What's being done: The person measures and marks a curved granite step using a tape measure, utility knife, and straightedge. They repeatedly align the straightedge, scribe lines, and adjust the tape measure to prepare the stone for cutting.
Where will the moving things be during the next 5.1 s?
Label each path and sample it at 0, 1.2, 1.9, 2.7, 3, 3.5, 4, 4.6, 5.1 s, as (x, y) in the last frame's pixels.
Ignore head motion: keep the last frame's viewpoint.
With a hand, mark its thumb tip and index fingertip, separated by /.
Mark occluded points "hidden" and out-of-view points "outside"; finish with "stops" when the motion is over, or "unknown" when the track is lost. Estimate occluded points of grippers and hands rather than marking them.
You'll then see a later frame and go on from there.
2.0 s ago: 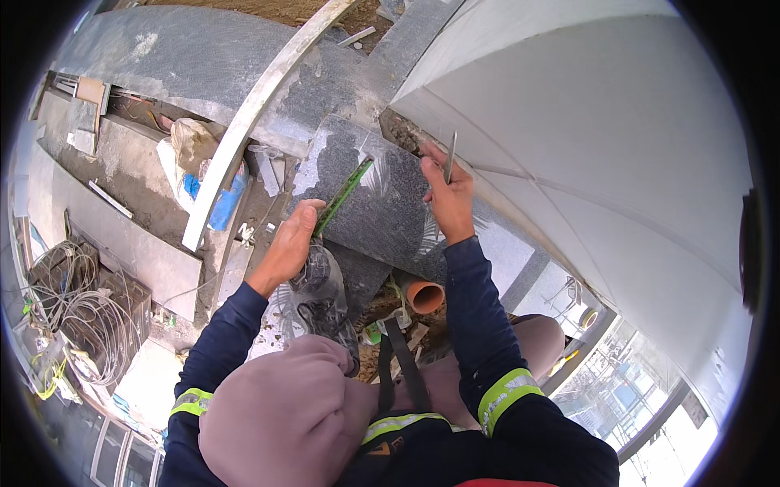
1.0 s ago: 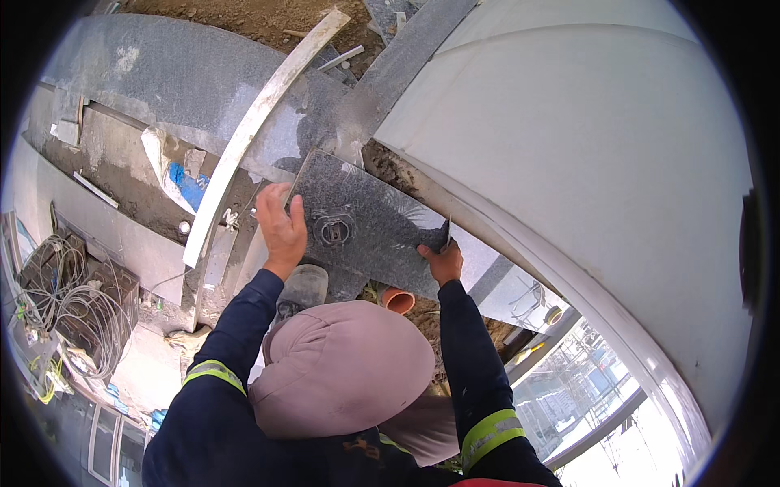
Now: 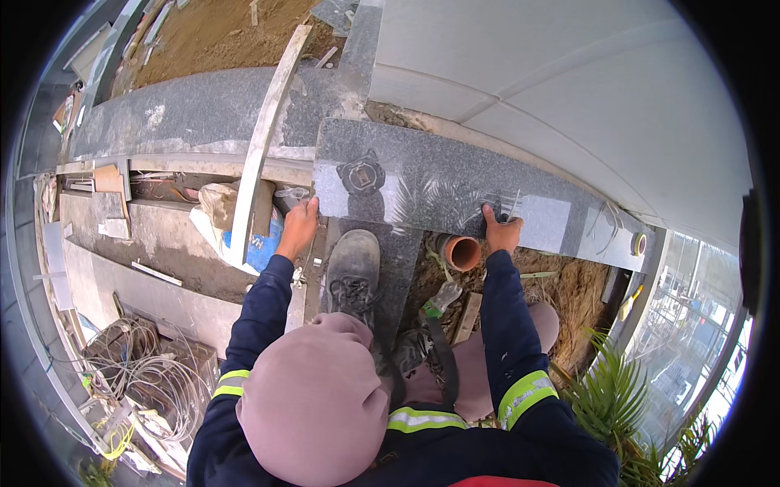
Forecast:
dark granite slab: (445, 185) (456, 164) (481, 176) (477, 165) (468, 167) (457, 163) (460, 167) (466, 169) (471, 173)
pointed metal scribing knife: (498, 212) (526, 211) (520, 213) (519, 208) (514, 209) (525, 213) stops
left hand: (314, 197)/(312, 211) (316, 167)/(319, 195) (308, 149)/(311, 160) (300, 144)/(304, 152) (295, 149)/(296, 157) (309, 153)/(309, 164) (322, 154)/(327, 167) (326, 155)/(332, 167) (318, 155)/(325, 167)
right hand: (485, 206)/(511, 219) (516, 203)/(515, 217) (501, 202)/(500, 213) (508, 198)/(502, 211) (504, 203)/(501, 214) (516, 204)/(510, 218) (524, 209)/(519, 221) (528, 209)/(522, 221) (519, 206)/(514, 220)

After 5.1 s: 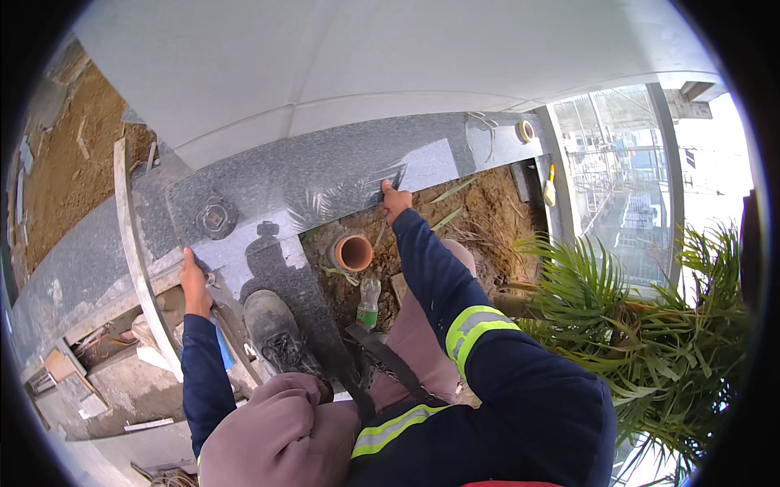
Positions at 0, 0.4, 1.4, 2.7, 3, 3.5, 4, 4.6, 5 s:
dark granite slab: (319, 180) (323, 177) (312, 178) (307, 180) (309, 178) (299, 185) (291, 186) (291, 187) (313, 196)
pointed metal scribing knife: (397, 179) (390, 182) (399, 178) (380, 186) (390, 163) (394, 166) (399, 167) stops
left hand: (186, 249)/(198, 255) (177, 248)/(183, 251) (188, 248)/(199, 251) (176, 288)/(188, 294) (177, 288)/(184, 300) (182, 274)/(183, 273) (194, 257)/(192, 254) (220, 247)/(215, 252) (228, 246)/(217, 233)
right hand: (383, 179)/(386, 194) (374, 181)/(377, 191) (388, 176)/(389, 194) (376, 198)/(394, 200) (383, 183)/(405, 160) (388, 190)/(410, 156) (393, 190)/(414, 156) stops

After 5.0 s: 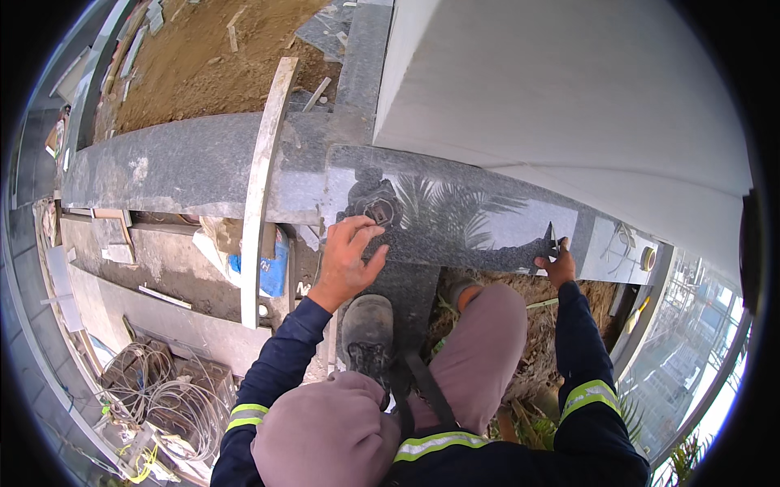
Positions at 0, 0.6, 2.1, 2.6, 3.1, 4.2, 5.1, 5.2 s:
tape measure with green blade: (380, 212) (380, 212) (380, 212) (380, 212) (412, 213) (469, 246) stops
long metal straightedge: (257, 185) (257, 185) (257, 185) (257, 185) (257, 185) (340, 162) (359, 153) (363, 144)
left hand: (383, 249)/(379, 232) (328, 220)/(314, 231) (348, 213)/(342, 169) (310, 184)/(305, 184) (414, 239)/(412, 191) (347, 225)/(321, 200) (367, 168)/(345, 150) (370, 161)/(347, 144)

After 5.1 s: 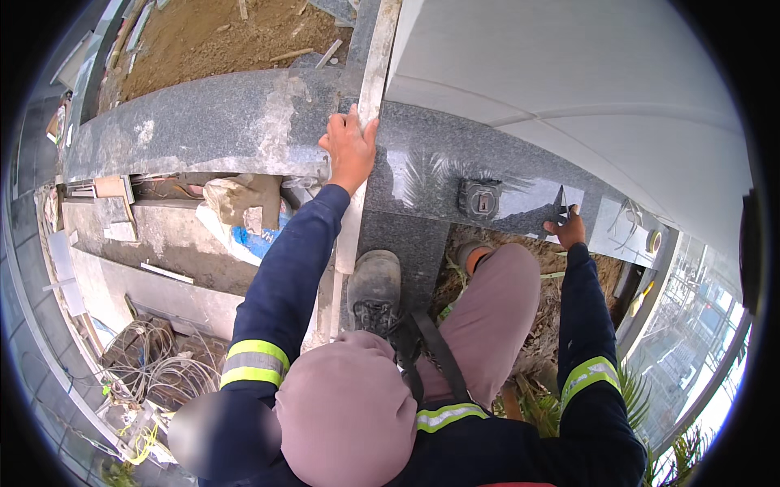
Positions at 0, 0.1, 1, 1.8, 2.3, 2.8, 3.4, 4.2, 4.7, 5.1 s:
dark granite slab: (469, 173) (472, 172) (467, 149) (474, 154) (483, 169) (475, 184) stops
long metal straightedge: (369, 107) (373, 99) (369, 183) (372, 154) (374, 128) (366, 132) stops
pointed metal scribing knife: (561, 205) (561, 205) (549, 185) (555, 193) (563, 209) (355, 241) (361, 227) (426, 187) (402, 163) (399, 164)
left hand: (376, 123)/(355, 106) (379, 116)/(357, 101) (409, 280)/(407, 258) (338, 190)/(354, 152) (361, 168)/(380, 110) (352, 169)/(371, 110) stops
right hand: (543, 224)/(573, 206) (544, 224)/(574, 205) (533, 202)/(569, 183) (537, 208)/(560, 205) (549, 223)/(570, 216) (333, 263)/(370, 229) (343, 252)/(377, 205) (412, 167)/(421, 156) (389, 139)/(397, 124) (381, 134)/(383, 128)

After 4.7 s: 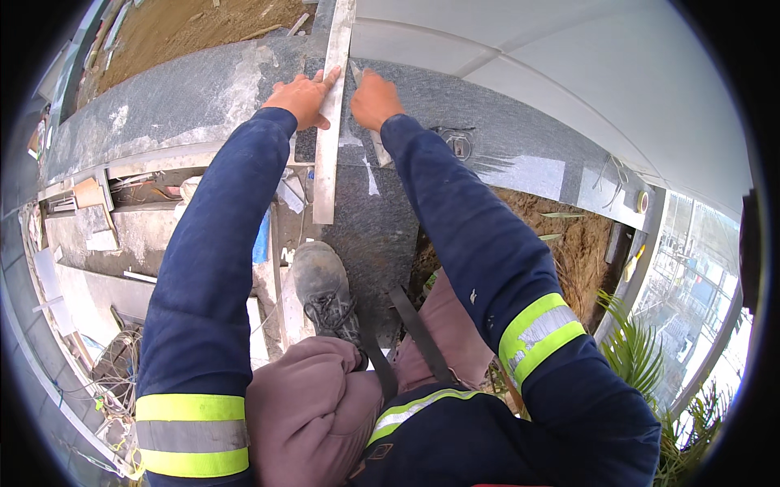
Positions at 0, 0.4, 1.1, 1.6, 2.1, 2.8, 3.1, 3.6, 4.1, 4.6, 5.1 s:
long metal straightedge: (334, 80) (331, 84) (329, 91) (329, 97) (330, 90) (329, 94) (330, 94) (329, 89) (325, 88) (333, 83) (338, 75)
pointed metal scribing knife: (370, 119) (368, 121) (359, 153) (371, 152) (380, 136) (381, 129) (380, 145) (379, 148) (378, 125) (380, 115) (474, 153)
left hand: (319, 125)/(338, 69) (319, 125)/(337, 70) (316, 124)/(336, 68) (314, 122)/(337, 68) (315, 124)/(336, 68) (313, 123)/(336, 69) (313, 121)/(337, 67) (312, 124)/(334, 69) (311, 127)/(330, 71) (318, 123)/(340, 68) (345, 126)/(338, 75)
right hand: (356, 95)/(364, 82) (348, 91)/(350, 88) (345, 96)/(355, 67) (350, 100)/(356, 71) (353, 103)/(353, 86) (358, 95)/(357, 76) (355, 101)/(353, 76) (355, 109)/(352, 84) (354, 108)/(350, 91) (359, 88)/(360, 66) (467, 147)/(472, 111)

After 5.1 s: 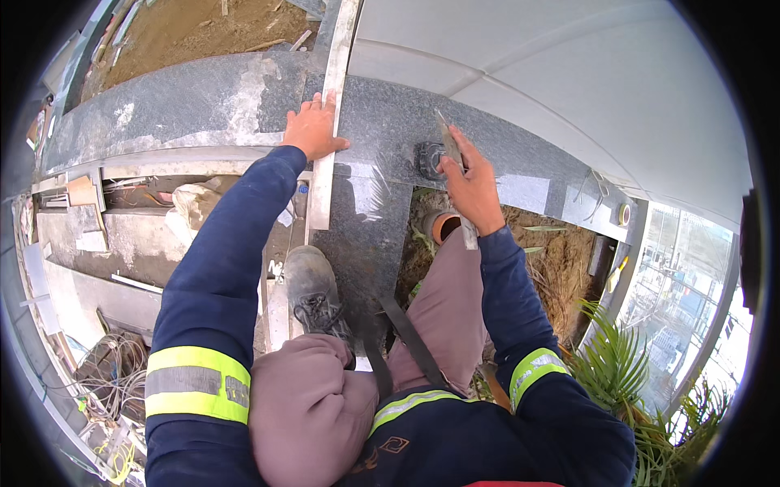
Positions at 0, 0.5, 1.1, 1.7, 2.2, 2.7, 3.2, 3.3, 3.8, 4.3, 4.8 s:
tape measure with green blade: (430, 161) (433, 160) (356, 187) (374, 291) (379, 276) (429, 217) (333, 254) (299, 264) (315, 209) stops
long metal straightedge: (333, 91) (237, 88) (214, 104) stops
pointed metal scribing knife: (455, 164) (458, 180) (380, 185) (410, 246) (430, 263) (463, 198) (404, 165) (417, 120) (402, 156) (380, 119) (372, 102)
left hand: (336, 139)/(332, 91) (233, 131)/(228, 109) (333, 172)/(349, 164) (394, 268)/(381, 252) (392, 263)/(356, 247) (427, 180)/(450, 187) (351, 220)/(346, 210) (317, 231)/(324, 231) (315, 169)/(318, 188) stops
right hand: (448, 159)/(453, 126) (446, 183)/(461, 160) (341, 204)/(362, 158) (398, 277)/(394, 246) (411, 260)/(403, 250) (454, 191)/(432, 175) (374, 172)/(383, 162) (383, 112)/(395, 106) (380, 159)/(391, 151) (384, 127)/(381, 111) (370, 107)/(366, 93)

